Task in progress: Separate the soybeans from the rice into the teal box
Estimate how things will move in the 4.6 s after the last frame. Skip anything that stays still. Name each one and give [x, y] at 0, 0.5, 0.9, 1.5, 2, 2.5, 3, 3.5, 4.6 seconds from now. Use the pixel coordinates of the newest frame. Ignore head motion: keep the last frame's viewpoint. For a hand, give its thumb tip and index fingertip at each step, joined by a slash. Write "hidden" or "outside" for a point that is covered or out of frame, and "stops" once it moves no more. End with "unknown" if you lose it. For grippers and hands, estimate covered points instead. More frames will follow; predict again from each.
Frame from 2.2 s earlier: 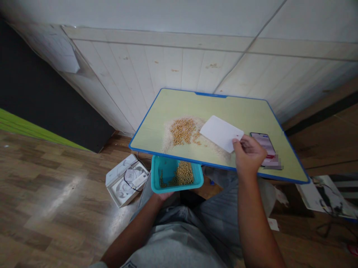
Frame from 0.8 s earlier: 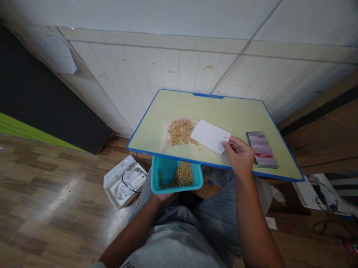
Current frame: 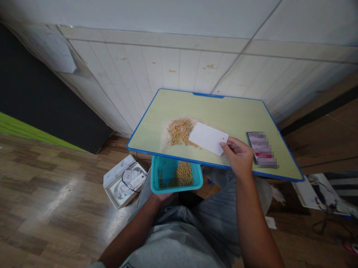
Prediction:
white plastic card: [208, 138] [208, 139] [207, 140] [206, 143] [204, 146] [202, 150] [199, 148] [183, 147] [210, 141]
left hand: [165, 167]/[178, 165] [165, 167]/[178, 164] [164, 166]/[178, 164] [167, 166]/[180, 164] [168, 168]/[180, 167] [169, 171]/[178, 170] [165, 165]/[178, 163] [160, 164]/[170, 159] [166, 167]/[178, 167]
right hand: [218, 142]/[220, 139] [219, 143]/[220, 141] [217, 144]/[218, 142] [217, 146]/[218, 144] [217, 148]/[217, 145] [213, 151]/[215, 151] [210, 149]/[211, 148] [195, 150]/[194, 149] [220, 145]/[221, 144]

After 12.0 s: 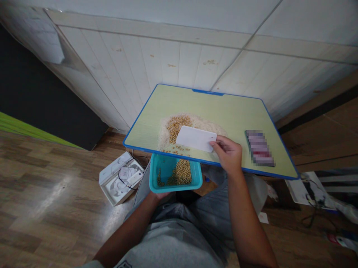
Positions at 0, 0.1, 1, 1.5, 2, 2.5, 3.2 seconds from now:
white plastic card: [196, 138] [195, 139] [192, 145] [192, 147] [192, 147] [191, 141] [185, 142]
right hand: [208, 142]/[207, 139] [207, 141]/[207, 139] [205, 145]/[204, 144] [205, 147]/[204, 145] [205, 148]/[204, 146] [204, 144]/[203, 142] [198, 144]/[196, 144]

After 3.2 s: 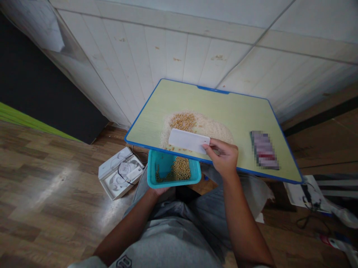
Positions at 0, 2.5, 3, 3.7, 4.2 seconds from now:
white plastic card: [189, 141] [186, 146] [203, 135] [209, 139] [209, 145]
right hand: [202, 144]/[200, 144] [201, 146]/[198, 147] [215, 140]/[216, 139] [221, 143]/[222, 142] [221, 145]/[222, 145]

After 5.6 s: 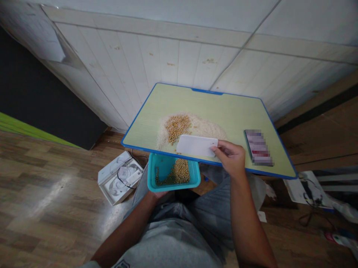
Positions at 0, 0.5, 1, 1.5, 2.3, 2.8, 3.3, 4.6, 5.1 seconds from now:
white plastic card: [197, 146] [197, 145] [195, 147] [196, 146] [206, 135] [203, 142] [195, 151] [202, 141] [208, 131]
pile of white rice: [208, 130] [208, 130] [208, 130] [208, 130] [208, 130] [208, 130] [208, 130] [214, 134] [220, 132]
left hand: [161, 163]/[170, 164] [161, 164]/[169, 164] [160, 164]/[168, 165] [161, 165]/[168, 167] [161, 168]/[169, 169] [162, 165]/[168, 167] [168, 161]/[177, 163] [160, 166]/[171, 166] [160, 170]/[169, 168]
right hand: [209, 146]/[209, 146] [209, 147]/[209, 146] [207, 147]/[207, 147] [208, 147]/[208, 147] [216, 139]/[218, 139] [213, 145]/[216, 146] [210, 161]/[206, 168] [212, 151]/[208, 159] [214, 143]/[213, 150]

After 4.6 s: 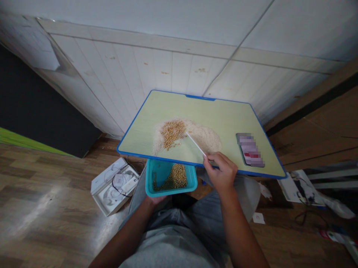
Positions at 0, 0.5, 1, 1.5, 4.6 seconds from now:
white plastic card: [196, 145] [202, 136] [212, 136] [212, 149] [194, 116]
pile of white rice: [206, 139] [212, 137] [195, 131] [202, 130] [206, 142]
right hand: [207, 155]/[203, 163] [208, 147]/[207, 154] [217, 143]/[220, 151] [222, 154]/[229, 157] [205, 117]/[204, 117]

